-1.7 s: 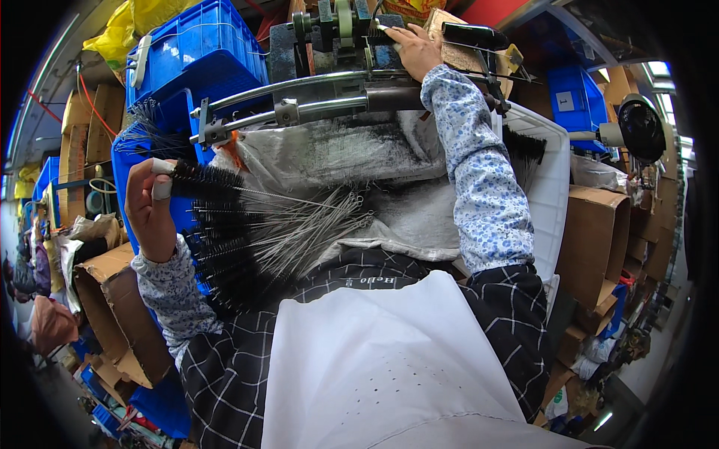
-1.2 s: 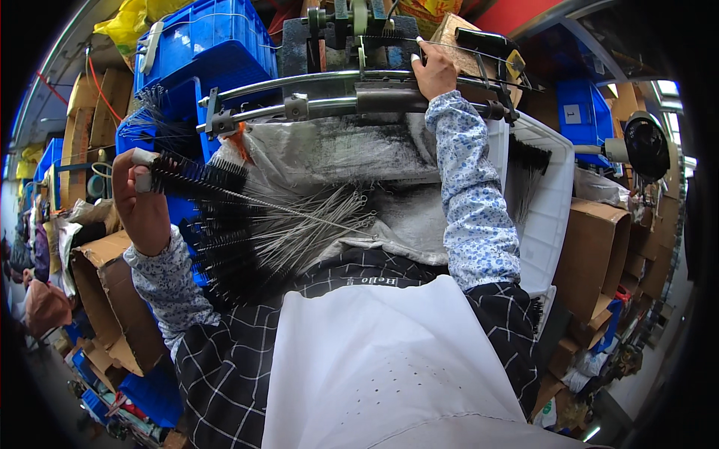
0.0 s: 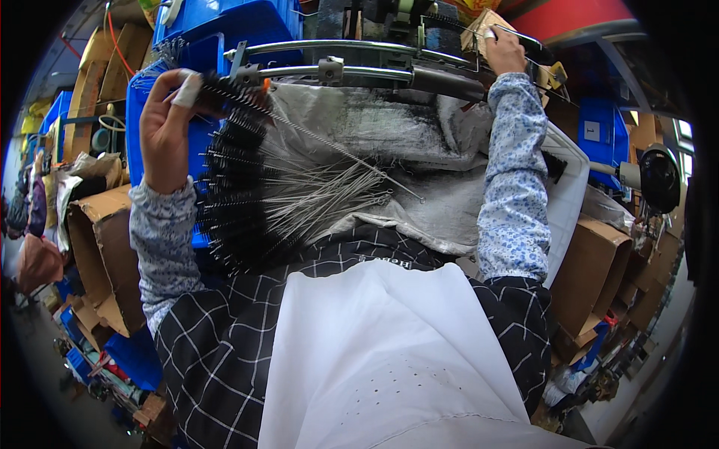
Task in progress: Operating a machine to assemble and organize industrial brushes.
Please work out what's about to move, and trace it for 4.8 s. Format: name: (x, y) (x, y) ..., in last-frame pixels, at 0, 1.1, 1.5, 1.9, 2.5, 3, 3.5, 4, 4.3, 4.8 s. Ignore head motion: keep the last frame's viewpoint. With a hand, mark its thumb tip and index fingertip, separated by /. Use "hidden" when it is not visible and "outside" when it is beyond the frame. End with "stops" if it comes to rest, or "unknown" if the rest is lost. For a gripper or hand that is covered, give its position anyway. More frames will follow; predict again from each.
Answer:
black bristle wire brush: (281, 120) (460, 55) (451, 35) (448, 34) (466, 30) (441, 23) (424, 20) (464, 26) (467, 109) hidden
black bristle wire brush: hidden hidden hidden (166, 131) (229, 145) (198, 151) (237, 132) (308, 115) (346, 110) (451, 38)
metal sliding carriage: (445, 82) (437, 83) (437, 83) (437, 83) (437, 83) (410, 76) (392, 76) (440, 82) stops
left hand: (187, 86)/(195, 77) (229, 144)/(226, 129) (213, 163)/(207, 162) (95, 149)/(97, 136) (123, 124)/(130, 108) (97, 143)/(104, 127) (140, 108)/(146, 96) (231, 73)/(242, 73) (273, 79)/(277, 87) (219, 151)/(210, 146)
right hand: (483, 35)/(488, 26) (444, 63)/(442, 52) (447, 35)/(445, 24) (450, 36)/(442, 24) (461, 47)/(472, 31) (442, 40)/(449, 26) (427, 37)/(433, 22) (488, 36)/(487, 29) (489, 115)/(483, 94) (449, 39)/(447, 27)

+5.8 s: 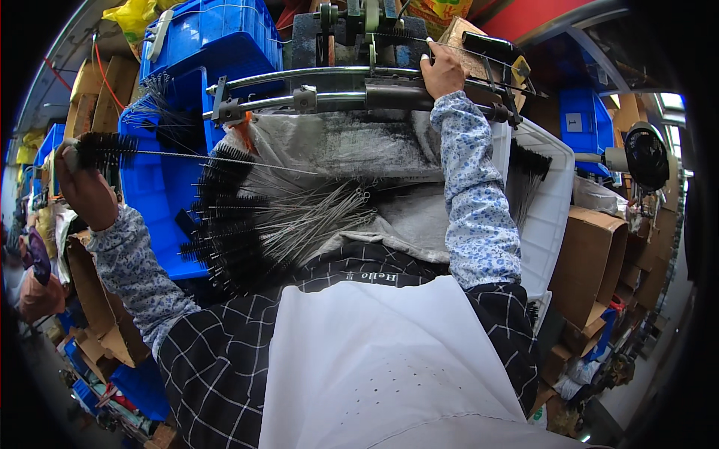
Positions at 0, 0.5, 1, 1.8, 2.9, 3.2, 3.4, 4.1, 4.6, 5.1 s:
black bristle wire brush: (420, 40) (385, 34) (439, 41) hidden hidden hidden hidden hidden hidden hidden
black bristle wire brush: (163, 154) (201, 161) (229, 142) (410, 66) (435, 42) (416, 39) (393, 36) (441, 42) (442, 128) hidden
black bristle wire brush: hidden hidden hidden hidden (212, 157) (151, 173) (172, 183) (244, 135) (313, 142) (426, 54)
metal sliding carriage: (397, 95) (351, 96) (418, 96) (410, 97) (410, 97) (390, 95) (368, 94) (419, 96) stops
left hand: (71, 155)/(76, 142) (116, 138)/(123, 127) (148, 115)/(156, 105) (231, 130)/(228, 128) (145, 132)/(153, 126) (55, 166)/(63, 150) (78, 160)/(86, 145) (161, 104)/(170, 95) (239, 90)/(248, 91) (224, 133)/(222, 131)
right hand: (425, 56)/(431, 41) (384, 52)/(389, 37) (448, 43)/(452, 38) (404, 72)/(402, 62) (433, 58)/(441, 42) (418, 56)/(424, 40) (398, 53)/(402, 37) (453, 41)/(454, 33) (468, 141)/(462, 125) (419, 59)/(418, 50)

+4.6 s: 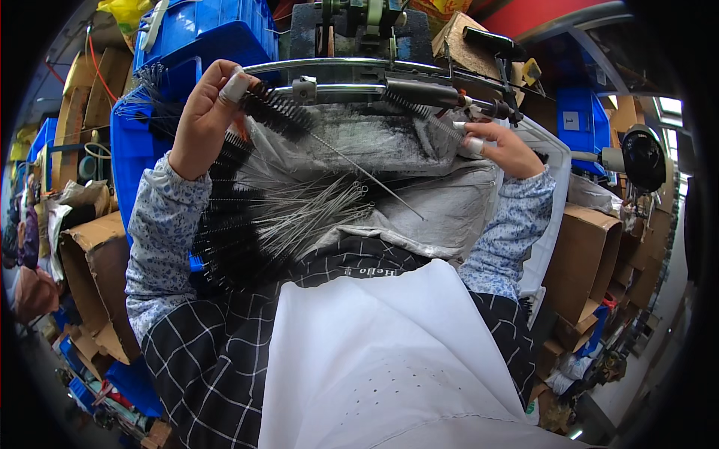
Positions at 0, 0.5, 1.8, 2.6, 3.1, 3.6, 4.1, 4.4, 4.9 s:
black bristle wire brush: (315, 136) (430, 48) (409, 30) (449, 36) hidden hidden hidden hidden hidden
black bristle wire brush: hidden hidden (205, 144) (269, 130) (365, 115) (430, 43) (428, 43) (428, 36) (423, 32)
black bristle wire brush: hidden hidden hidden hidden hidden hidden (195, 162) (197, 146) (184, 142)
metal sliding carriage: (420, 92) (420, 92) (383, 87) (427, 90) (420, 92) (420, 92) (420, 92) (420, 92) (397, 91)
left hand: (238, 80)/(248, 81) (220, 125)/(218, 123) (99, 136)/(98, 114) (174, 87)/(183, 75) (296, 93)/(301, 93) (189, 184)/(182, 183) (111, 163)/(115, 157) (93, 150)/(96, 136) (82, 150)/(83, 135)
right hand: (470, 138)/(464, 122) (422, 53)/(422, 44) (412, 48)/(418, 32) (457, 41)/(459, 34) (392, 121)/(379, 117) (429, 46)/(427, 34) (430, 46)/(423, 34) (427, 40)/(418, 24) (426, 49)/(432, 36)

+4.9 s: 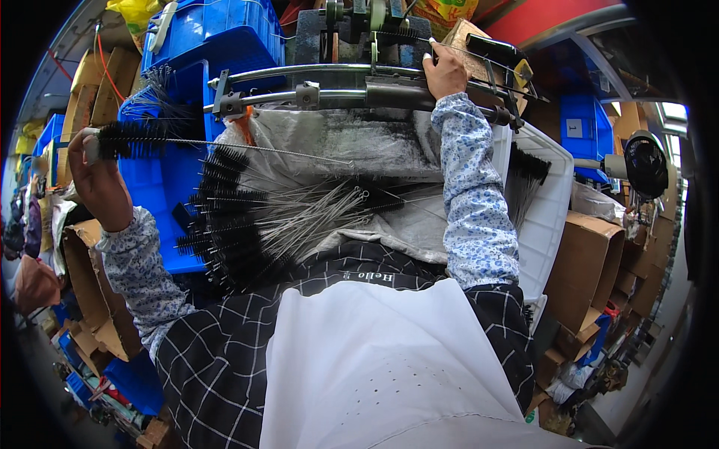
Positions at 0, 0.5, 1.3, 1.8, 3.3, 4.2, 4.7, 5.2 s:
black bristle wire brush: (425, 39) (389, 33) (471, 58) hidden hidden hidden hidden hidden
black bristle wire brush: (191, 141) (201, 145) (307, 138) (396, 80) (421, 40) (444, 44) (472, 62) (497, 60)
black bristle wire brush: hidden hidden hidden hidden (198, 146) (240, 143) (324, 152) (273, 158)
metal sliding carriage: (398, 97) (354, 93) (423, 100) (423, 100) (396, 95) (424, 94) stops
left hand: (92, 144)/(93, 130) (91, 149)/(92, 135) (221, 94)/(231, 92) (236, 147)/(233, 139) (102, 144)/(108, 133) (151, 121)/(159, 111) (243, 103)/(252, 107) (213, 98)/(227, 98)
right hand: (428, 57)/(434, 43) (389, 50)/(395, 36) (489, 71)/(484, 62) (397, 84)/(396, 77) (425, 56)/(431, 42) (457, 46)/(462, 40) (500, 79)/(490, 68) (523, 82)/(516, 72)

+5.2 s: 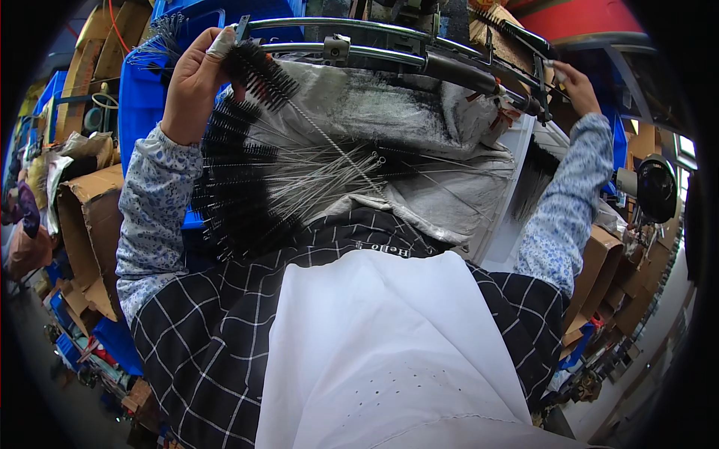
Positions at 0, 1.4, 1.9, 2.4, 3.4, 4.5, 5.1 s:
black bristle wire brush: (294, 108) (469, 23) (476, 22) (453, 10) (490, 26) hidden hidden
black bristle wire brush: hidden hidden hidden (184, 144) (318, 88) (462, 24) (470, 13)
pile of black wire brushes: (275, 183) (275, 183) (275, 183) (275, 183) (275, 183) (283, 164) (279, 157)
metal sliding carriage: (458, 71) (458, 71) (458, 71) (424, 59) (459, 69) stops
left hand: (233, 35)/(248, 36) (234, 152)/(230, 135) (225, 167)/(226, 159) (119, 140)/(123, 130) (222, 25)/(239, 16) (275, 211)/(300, 179) (248, 186)/(233, 155)
right hand: (557, 78)/(551, 67) (473, 27)/(468, 12) (478, 38)/(491, 25) (455, 26)/(463, 14) (514, 40)/(512, 32) (461, 26)/(461, 17) (469, 25)/(474, 7)

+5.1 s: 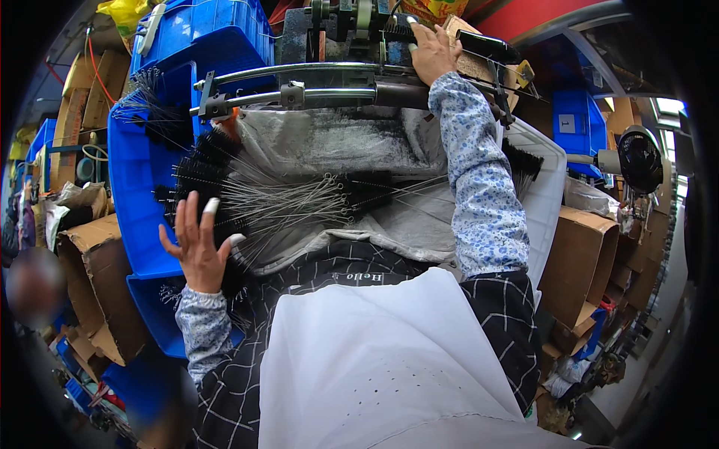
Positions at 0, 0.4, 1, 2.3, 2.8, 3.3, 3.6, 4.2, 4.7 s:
black bristle wire brush: (416, 31) (410, 35) (370, 30) hidden hidden hidden hidden hidden hidden
black bristle wire brush: hidden hidden (176, 217) (407, 64) (411, 46) (427, 39) (408, 36) (377, 30) (429, 34)
black bristle wire brush: hidden hidden hidden hidden hidden (207, 235) (176, 240) (235, 236) (253, 214)
metal sliding carriage: (404, 94) (387, 91) (338, 92) (403, 95) (403, 95) (403, 95) (385, 90) (344, 90) (410, 90)
left hand: (229, 235)/(212, 209) (186, 239)/(183, 239) (84, 252)/(79, 239) (207, 238)/(201, 229) (214, 261)/(209, 259) (142, 260)/(145, 254) (94, 270)/(81, 268) (129, 250)/(137, 233) (149, 219)/(159, 209)
right hand: (417, 44)/(418, 25) (417, 53)/(424, 38) (372, 48)/(380, 32) (401, 73)/(399, 63) (413, 47)/(409, 35) (430, 56)/(439, 38) (412, 52)/(418, 37) (379, 49)/(386, 33) (445, 41)/(447, 35)

